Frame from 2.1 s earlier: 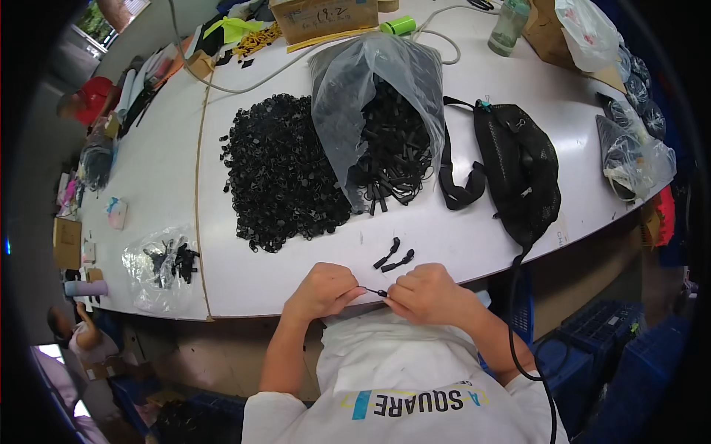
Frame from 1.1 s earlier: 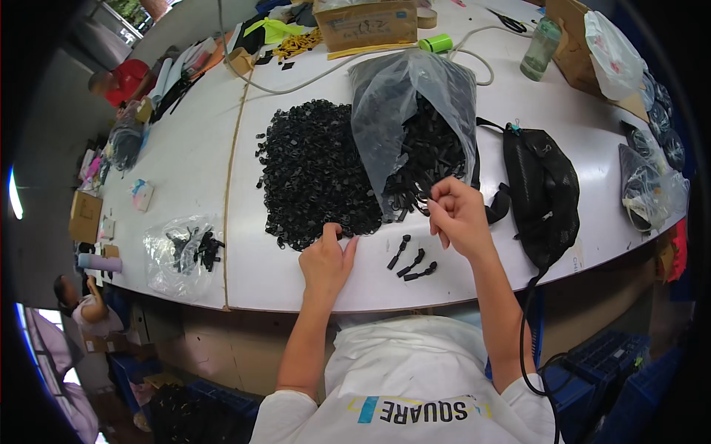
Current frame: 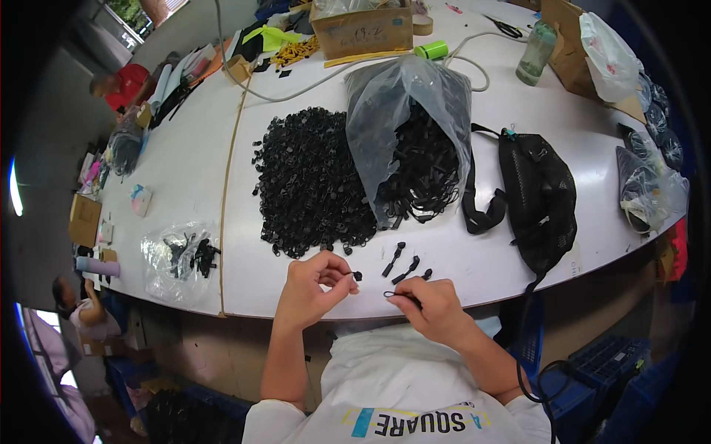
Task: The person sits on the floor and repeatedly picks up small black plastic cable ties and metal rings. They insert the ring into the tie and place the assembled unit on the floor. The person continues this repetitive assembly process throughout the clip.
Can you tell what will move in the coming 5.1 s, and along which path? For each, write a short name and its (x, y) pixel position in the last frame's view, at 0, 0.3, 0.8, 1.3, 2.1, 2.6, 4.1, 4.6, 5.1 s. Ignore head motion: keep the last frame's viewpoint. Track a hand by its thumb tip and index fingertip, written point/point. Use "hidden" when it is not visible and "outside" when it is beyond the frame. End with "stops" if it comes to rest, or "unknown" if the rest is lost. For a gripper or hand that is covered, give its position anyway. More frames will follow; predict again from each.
black plastic pull tie: (400, 295) (384, 287) (394, 291) (397, 298) (391, 302) (394, 321) (417, 307) (402, 317) (407, 320)
small black metal ring piece: (357, 275) (369, 287) hidden hidden (387, 302) (391, 321) (411, 300) (397, 311) (401, 318)
left hand: (349, 277)/(346, 273) (360, 288)/(355, 286) (387, 294)/(379, 294) (390, 300)/(384, 299) (382, 298)/(382, 306) (391, 318)/(388, 331) (403, 312)/(402, 303) (396, 311)/(388, 311) (394, 318)/(380, 315)
right hand: (392, 299)/(399, 295) (383, 298)/(388, 287) (399, 304)/(399, 303) (409, 310)/(409, 311) (399, 315)/(395, 297) (399, 329)/(405, 322) (414, 311)/(421, 312) (401, 325)/(414, 325) (408, 323)/(419, 322)

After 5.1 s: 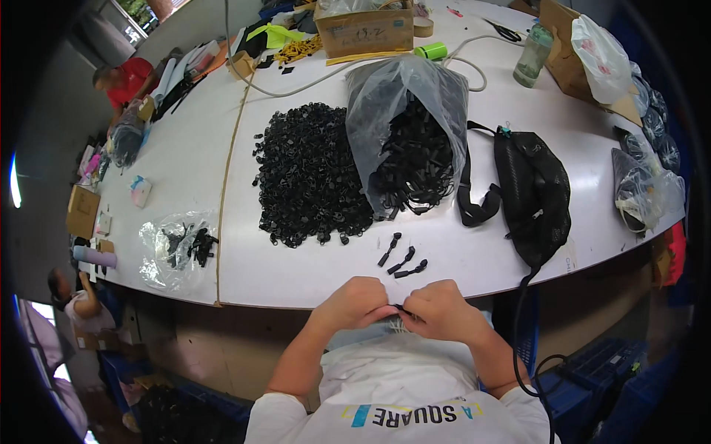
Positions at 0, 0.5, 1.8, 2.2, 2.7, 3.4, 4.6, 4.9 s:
black plastic pull tie: (402, 310) (422, 273) stops
small black metal ring piece: (397, 307) hidden (434, 274) stops
small black metal ring piece: hidden hidden (365, 192) (375, 199) (381, 202) (395, 201) stops
left hand: (389, 307)/(375, 303) (349, 239)/(328, 241) (358, 194)/(358, 191) (370, 202)/(364, 201) (375, 198)/(367, 203) (388, 197)/(388, 208) (379, 206)/(387, 194) (381, 206)/(387, 195)
right hand: (403, 312)/(415, 310) (422, 269)/(433, 250) (408, 194)/(403, 193) (397, 212)/(400, 204) (394, 212)/(405, 205) (393, 212)/(398, 201) (396, 217)/(392, 201) (397, 216)/(396, 207)

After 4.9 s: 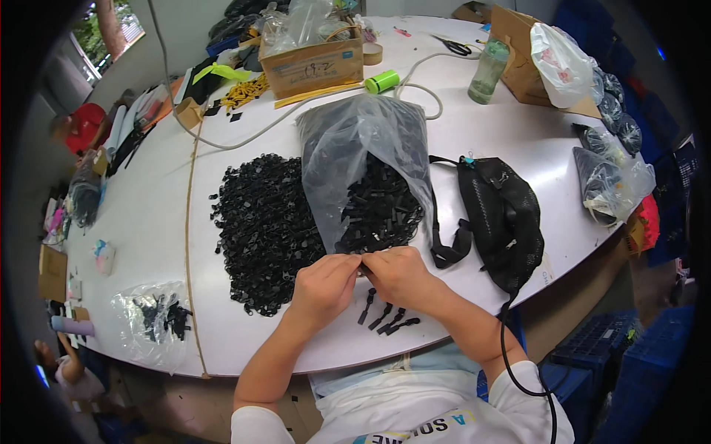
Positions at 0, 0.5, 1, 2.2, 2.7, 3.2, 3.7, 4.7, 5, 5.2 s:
black plastic pull tie: (364, 266) (371, 275) (374, 279) (361, 302) stops
small black metal ring piece: (361, 264) (370, 272) (371, 275) (380, 284) stops
black plastic pull tie: hidden hidden hidden (403, 231) (375, 252) (369, 276) (370, 296) (381, 276) (369, 289) (360, 286)
small black metal ring piece: hidden hidden hidden hidden (340, 286) (356, 284) (364, 295) (374, 258) (360, 274) (348, 277)
left hand: (352, 268)/(356, 258) (373, 280)/(365, 274) (369, 282)/(355, 279) (317, 294)/(314, 289) (331, 290)/(332, 282) (348, 289)/(350, 280) (355, 298)/(360, 293) (357, 262)/(365, 257) (358, 277)/(361, 272) (344, 272)/(348, 267)
right hand: (368, 273)/(366, 264) (367, 285)/(376, 279) (372, 288)/(379, 282) (386, 226)/(391, 232) (373, 257)/(372, 249) (367, 280)/(367, 274) (369, 301)/(370, 299) (367, 285)/(370, 276) (359, 294)/(366, 288) (355, 293)/(362, 286)

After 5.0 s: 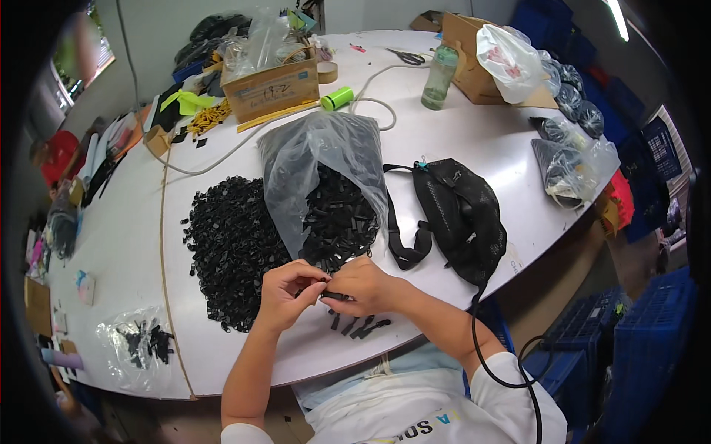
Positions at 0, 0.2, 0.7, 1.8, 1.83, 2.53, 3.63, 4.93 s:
black plastic pull tie: (337, 295) (328, 293) (325, 277) (320, 276) (322, 274) (321, 295) (338, 315) (338, 315)
small black metal ring piece: (325, 281) (315, 285) (319, 275) hidden hidden (307, 298) (347, 306) (347, 306)
black plastic pull tie: hidden hidden hidden hidden hidden hidden (345, 244) (341, 261)
left hand: (323, 284)/(326, 278) (310, 280)/(313, 276) (309, 277)/(316, 268) (322, 274)/(318, 271) (320, 274)/(317, 272) (307, 296)/(295, 298) (291, 291)/(288, 282) (306, 282)/(302, 281)
right hand: (327, 301)/(332, 294) (323, 300)/(329, 292) (322, 285)/(330, 277) (330, 289)/(337, 286) (328, 290)/(337, 286) (332, 301)/(341, 295) (339, 242)/(347, 239) (341, 251)/(338, 256)

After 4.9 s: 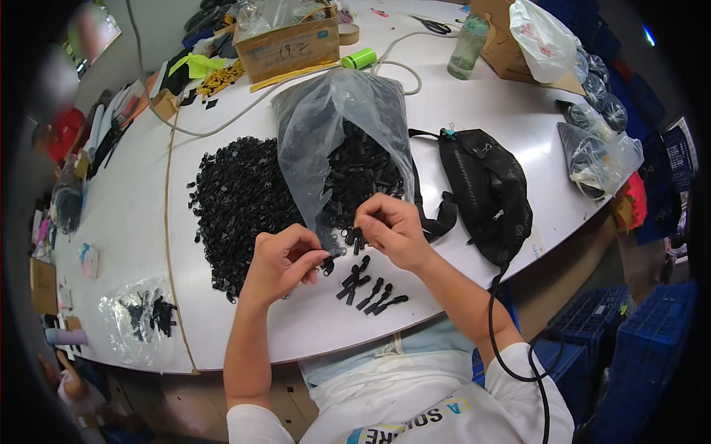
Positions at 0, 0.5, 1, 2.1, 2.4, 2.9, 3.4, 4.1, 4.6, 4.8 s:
black plastic pull tie: (361, 231) (353, 247) (344, 248) (365, 252) (380, 246) (376, 249) (357, 246) (359, 247) (362, 249) (357, 247)
small black metal ring piece: (329, 262) (330, 255) (331, 255) hidden hidden (362, 246) (347, 244) stops
left hand: (321, 252)/(316, 251) (321, 252)/(320, 253) (325, 249)/(319, 255) (345, 253)/(342, 270) (350, 234)/(345, 239) (354, 244)/(354, 241) (338, 250)/(340, 238) (335, 246)/(338, 239) (342, 254)/(336, 248) (340, 242)/(335, 243)
right hand: (362, 220)/(357, 225) (347, 246)/(355, 245) (340, 259)/(342, 246) (358, 257)/(356, 247) (372, 248)/(372, 245) (369, 257)/(368, 248) (350, 253)/(346, 242) (352, 251)/(352, 244) (354, 253)/(362, 248) (352, 254)/(358, 250)

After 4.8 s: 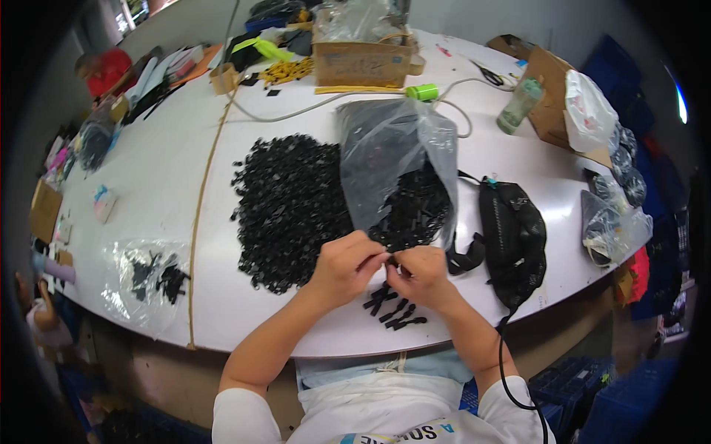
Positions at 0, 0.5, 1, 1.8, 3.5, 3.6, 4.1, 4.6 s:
black plastic pull tie: (394, 263) (392, 276) (386, 273) (393, 282) (387, 304) stops
small black metal ring piece: (390, 259) (388, 268) (385, 266) (388, 280) (376, 290) stops
black plastic pull tie: hidden hidden hidden hidden (408, 239) (410, 239) (428, 220) (420, 237)
left hand: (385, 255)/(381, 254) (384, 265)/(384, 268) (392, 284)/(385, 278) (398, 287)/(392, 276) (363, 280)/(353, 271) (365, 281)/(355, 270) (358, 269)/(351, 265) (360, 286)/(352, 269)
right hand: (389, 268)/(396, 266) (386, 273)/(397, 272) (383, 281)/(396, 277) (384, 282)/(396, 278) (403, 240)/(410, 233) (404, 238)/(410, 231) (427, 226)/(424, 214) (415, 236)/(421, 245)

